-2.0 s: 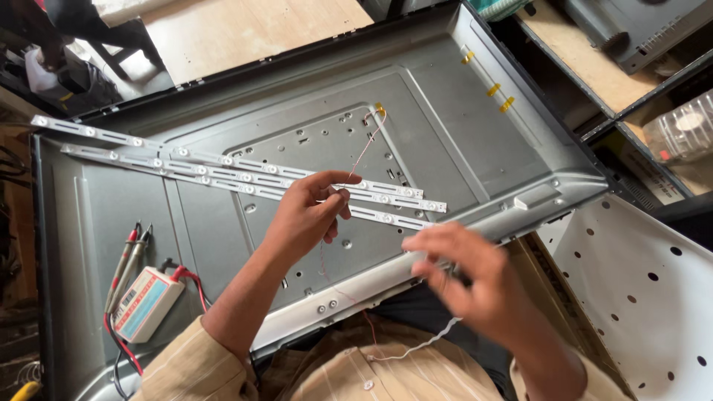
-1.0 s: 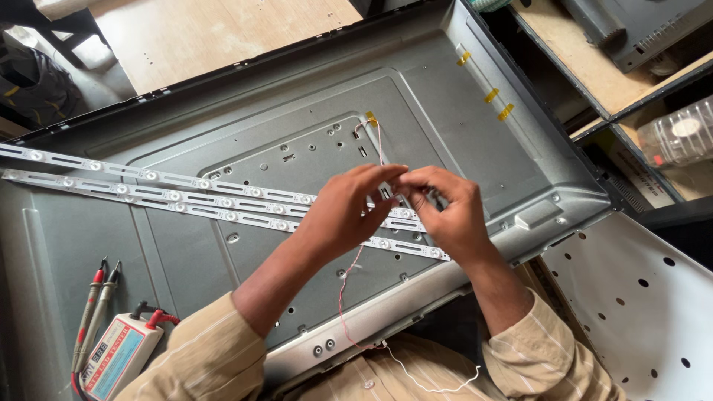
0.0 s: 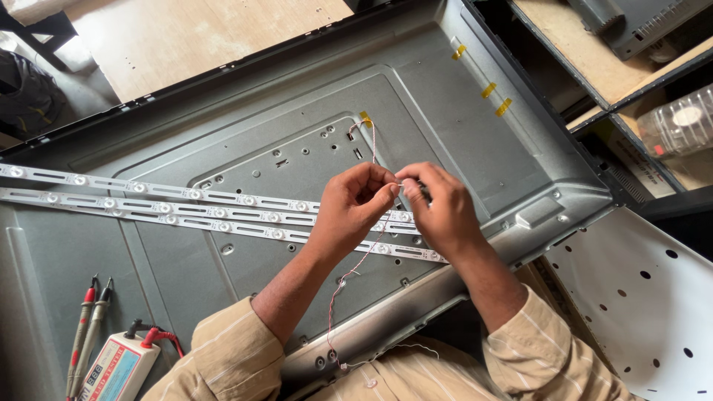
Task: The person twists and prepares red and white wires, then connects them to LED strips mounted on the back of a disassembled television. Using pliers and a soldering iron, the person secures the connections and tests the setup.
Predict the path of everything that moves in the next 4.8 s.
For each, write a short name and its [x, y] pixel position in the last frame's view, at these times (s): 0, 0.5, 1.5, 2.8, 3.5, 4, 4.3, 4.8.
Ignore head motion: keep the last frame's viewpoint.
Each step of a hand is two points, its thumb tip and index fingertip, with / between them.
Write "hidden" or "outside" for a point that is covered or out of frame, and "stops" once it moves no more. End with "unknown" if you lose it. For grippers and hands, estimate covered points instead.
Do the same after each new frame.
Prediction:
blue-handled cutting pliers: [422, 192] [415, 194] [415, 192] hidden hidden hidden hidden [298, 271]
red and white twisted wire with connector: [339, 286] [336, 287] [333, 289] [346, 246] stops
red and white twisted wire with yellow tape: [373, 145] [376, 146] [377, 146] [422, 212] stops
left hand: [395, 187]/[394, 189] [404, 189]/[404, 193] [407, 188]/[399, 192] outside outside outside outside outside
right hand: [406, 179]/[405, 175] [393, 185]/[401, 184] [393, 181]/[398, 179] [491, 263]/[496, 247] [243, 323]/[233, 305] unknown

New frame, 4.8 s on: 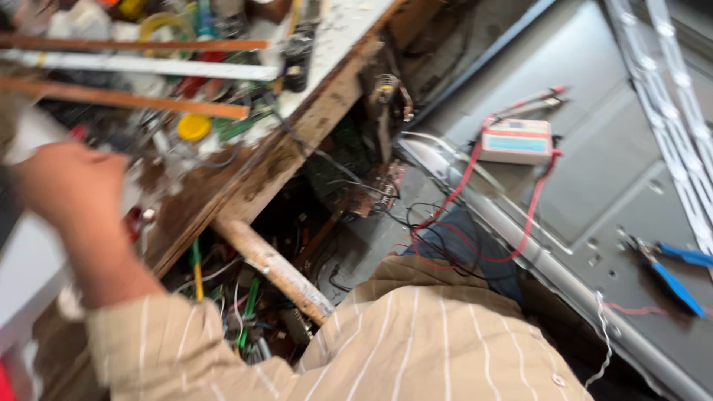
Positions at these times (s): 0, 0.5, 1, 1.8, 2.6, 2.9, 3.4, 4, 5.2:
white LED strip: [666, 145] [666, 145] [666, 145] [664, 286] [671, 300] stops
left hand: [121, 150]/[97, 152] outside outside outside outside outside stops
right hand: [662, 271]/[663, 249] outside outside outside outside outside outside outside outside

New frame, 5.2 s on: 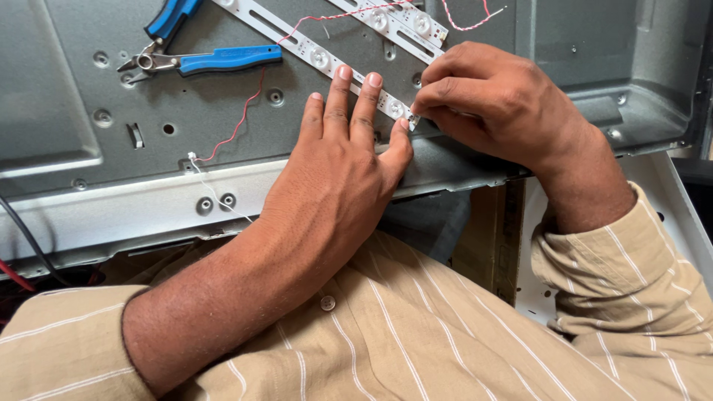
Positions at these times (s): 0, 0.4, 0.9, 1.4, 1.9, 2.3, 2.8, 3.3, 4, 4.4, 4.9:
left hand: [374, 169]/[397, 115] [373, 169]/[396, 115] [374, 172]/[394, 119] [374, 171]/[393, 120] [371, 173]/[393, 121] [371, 174]/[394, 121] [369, 176]/[391, 120] [374, 175]/[386, 124] stops
right hand: [422, 114]/[421, 97] [423, 115]/[421, 98] [420, 117]/[420, 100] [423, 117]/[420, 101] [420, 119]/[418, 102] [418, 121]/[417, 105] [418, 121]/[416, 104] [421, 125]/[412, 114] [418, 124]/[410, 113] stops

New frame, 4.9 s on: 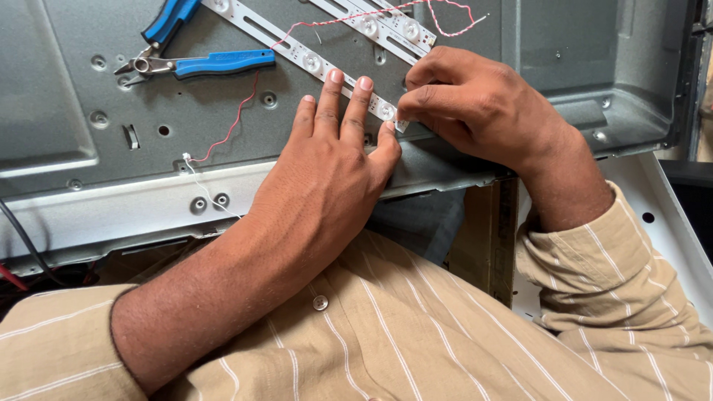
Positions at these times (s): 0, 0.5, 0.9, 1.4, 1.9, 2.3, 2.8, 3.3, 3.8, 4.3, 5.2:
small metal tweezers: hidden hidden hidden hidden hidden [506, 44] [494, 60] [490, 63] [466, 71] [459, 91] [448, 95]
white LED strip: [282, 42] [282, 43] [282, 43] [282, 44] [281, 45] [219, 1] [247, 18] stops
white LED strip: [369, 27] [369, 27] [369, 27] [369, 27] [369, 27] [369, 27] [369, 27] outside outside [268, 4] [268, 9]
left hand: [366, 164]/[381, 117] [366, 164]/[381, 117] [366, 166]/[384, 119] [366, 167]/[384, 120] [366, 166]/[382, 118] [352, 168]/[375, 120] [349, 163]/[366, 91] [459, 198]/[437, 72] [434, 215]/[427, 86] [386, 174]/[404, 104] [393, 163]/[401, 101]
right hand: [411, 118]/[403, 105] [410, 118]/[404, 105] [411, 122]/[404, 106] [410, 118]/[404, 105] [410, 118]/[404, 103] [461, 38]/[464, 33] [477, 65]/[477, 45] [477, 70]/[476, 59] [459, 84]/[449, 68] [448, 102]/[437, 90] [441, 105]/[431, 95]

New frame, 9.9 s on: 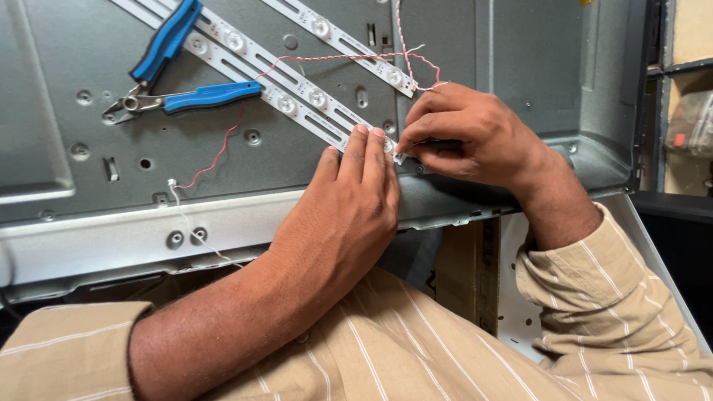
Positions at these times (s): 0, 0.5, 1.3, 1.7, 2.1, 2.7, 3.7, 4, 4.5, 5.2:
small metal tweezers: [424, 143] [425, 142] [425, 144] [423, 144] [425, 144] [437, 137] [470, 82] [466, 81] [442, 86] [408, 104]
white LED strip: [254, 55] [254, 54] [253, 55] [252, 54] [253, 54] [251, 55] outside stops
white LED strip: [322, 28] [322, 28] [322, 28] [322, 28] [322, 28] [322, 28] [322, 28] [322, 28] outside [247, 27]
left hand: [370, 203]/[380, 148] [375, 201]/[379, 148] [373, 199]/[377, 146] [371, 199]/[375, 147] [372, 200]/[375, 149] [370, 202]/[374, 154] [366, 200]/[382, 138] [395, 252]/[382, 149] [413, 185]/[382, 83] [347, 163]/[354, 105]
right hand: [417, 151]/[406, 142] [414, 154]/[405, 144] [416, 156]/[406, 146] [417, 153]/[405, 142] [416, 156]/[406, 146] [420, 151]/[410, 143] [448, 97]/[440, 88] [445, 97]/[439, 88] [432, 101]/[422, 90] [393, 118]/[386, 102]

